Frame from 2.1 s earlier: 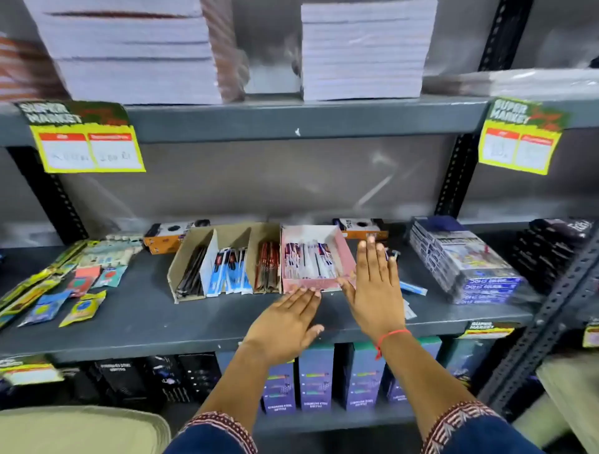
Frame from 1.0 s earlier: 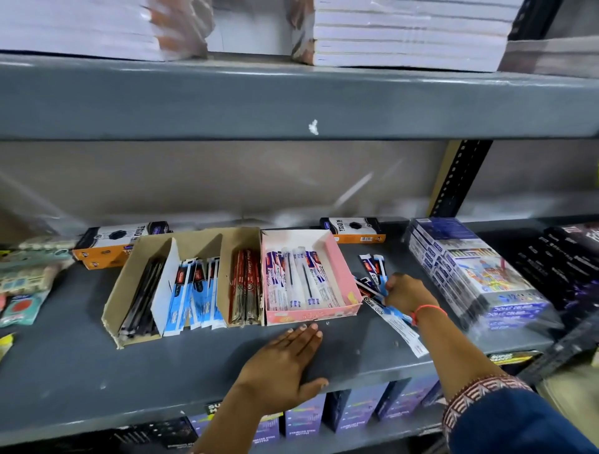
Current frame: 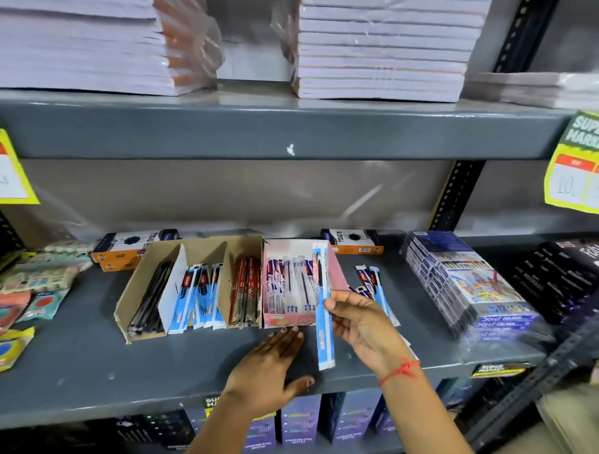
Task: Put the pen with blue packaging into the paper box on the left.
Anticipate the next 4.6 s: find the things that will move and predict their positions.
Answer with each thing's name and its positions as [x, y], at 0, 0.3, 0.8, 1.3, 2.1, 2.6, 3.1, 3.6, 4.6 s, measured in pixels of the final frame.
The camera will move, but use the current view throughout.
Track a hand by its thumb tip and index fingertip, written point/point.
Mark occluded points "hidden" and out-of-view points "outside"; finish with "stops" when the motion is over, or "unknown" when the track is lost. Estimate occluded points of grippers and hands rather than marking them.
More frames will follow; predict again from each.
pen in blue packaging: [323, 307] [316, 306] [212, 282] [211, 305] [217, 295] stops
pen in blue packaging: [382, 296] [382, 296] [382, 296] [382, 296] [382, 296] [379, 291] [377, 287] [381, 282] [267, 286]
left hand: [312, 383]/[304, 323] [314, 383]/[303, 322] [212, 358]/[201, 358] [200, 370]/[195, 354] [198, 363]/[193, 332] [297, 379]/[284, 328] [317, 376]/[306, 326] [319, 380]/[305, 326] [255, 355]/[242, 367]
right hand: [321, 308]/[323, 298] [314, 304]/[314, 294] [219, 279]/[214, 272] [202, 274]/[194, 281] [234, 256]/[229, 252] [357, 282]/[354, 274] [382, 296]/[387, 300] [388, 294]/[387, 295] [271, 319]/[271, 308]

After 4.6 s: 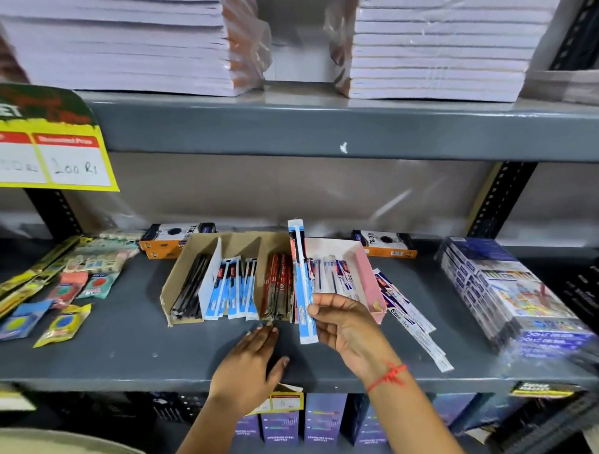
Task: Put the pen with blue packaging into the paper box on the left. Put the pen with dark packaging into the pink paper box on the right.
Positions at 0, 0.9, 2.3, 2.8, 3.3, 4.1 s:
pen in blue packaging: [302, 281] [212, 289] [217, 288] stops
pen in dark purple and white packaging: [404, 301] [404, 301] [404, 301] [393, 293] [404, 306] [383, 267]
left hand: [285, 348]/[271, 359] [214, 356]/[214, 349] [267, 361]/[250, 364] [348, 363]/[336, 324] [344, 364]/[337, 321] [338, 357]/[325, 364]
right hand: [305, 313]/[306, 303] [226, 280]/[222, 280] [325, 303]/[319, 279] [418, 311]/[417, 300] [411, 309]/[408, 303] [383, 291]/[382, 284]

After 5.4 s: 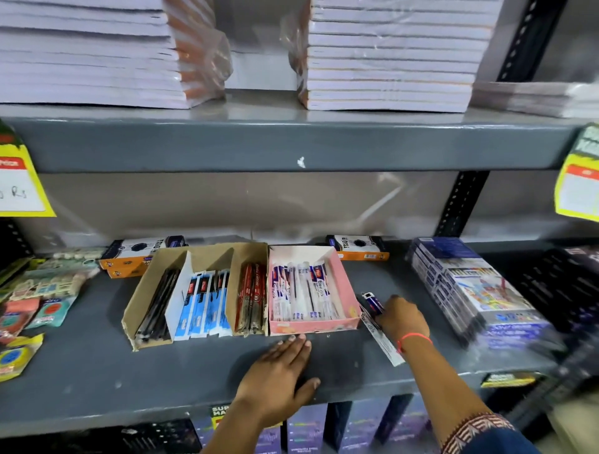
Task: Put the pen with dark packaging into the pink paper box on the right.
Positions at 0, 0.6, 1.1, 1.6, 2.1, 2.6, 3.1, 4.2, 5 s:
pen in dark purple and white packaging: [378, 311] [399, 333] [400, 311] [370, 273] [338, 282] [326, 292] [329, 292] [329, 292] hidden
pen in dark purple and white packaging: [379, 334] [379, 334] [379, 334] [379, 334] [379, 334] [379, 332] [378, 329] [384, 313] [341, 271]
left hand: [317, 382]/[314, 329] [332, 369]/[321, 338] [326, 361]/[315, 373] [326, 364]/[314, 372] [325, 362]/[314, 371] [324, 365]/[315, 368] [328, 371]/[318, 338] [326, 382]/[320, 327] [328, 372]/[319, 328]
right hand: [390, 314]/[391, 311] [395, 316]/[400, 317] [393, 309]/[398, 306] [371, 279]/[372, 270] [348, 268]/[338, 261] [339, 275]/[335, 274] [376, 301]/[381, 295] [374, 312]/[372, 305] [340, 280]/[338, 268]

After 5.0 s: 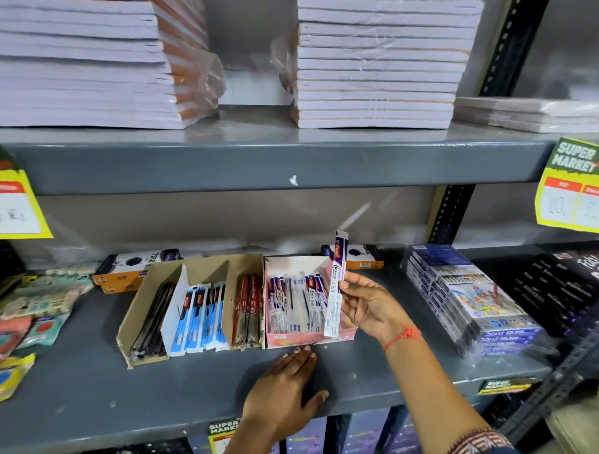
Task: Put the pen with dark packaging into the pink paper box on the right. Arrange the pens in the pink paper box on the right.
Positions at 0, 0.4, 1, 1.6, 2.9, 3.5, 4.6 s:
pen in dark purple and white packaging: [336, 284] [323, 302] hidden hidden hidden hidden hidden
left hand: [326, 384]/[316, 340] [322, 373]/[316, 377] [327, 398]/[317, 369] [327, 389]/[317, 366] [326, 386]/[315, 366] [327, 383]/[315, 364] [326, 397]/[319, 370]
right hand: [336, 291]/[334, 279] [328, 285]/[324, 284] [307, 297]/[302, 296] [306, 307]/[312, 303] [297, 303]/[308, 291] [306, 302]/[308, 278] [304, 300]/[303, 280]

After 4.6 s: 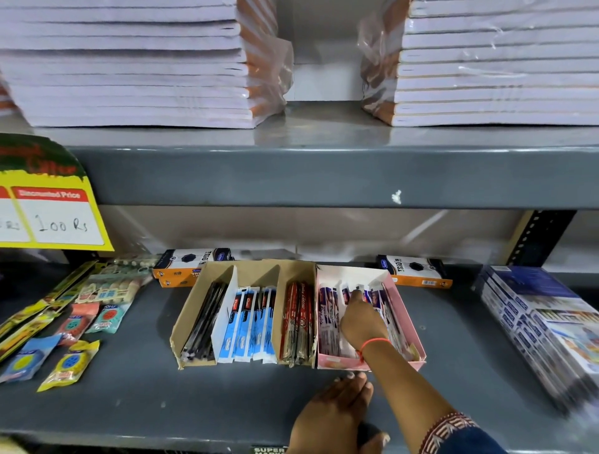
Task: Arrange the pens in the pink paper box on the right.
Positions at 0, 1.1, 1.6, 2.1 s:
left hand: [386, 440]/[375, 403] [386, 444]/[374, 404] [387, 444]/[374, 404] [387, 426]/[373, 402]
right hand: [360, 318]/[358, 295] [358, 323]/[367, 312] [387, 324]/[386, 316] [394, 309]/[389, 288]

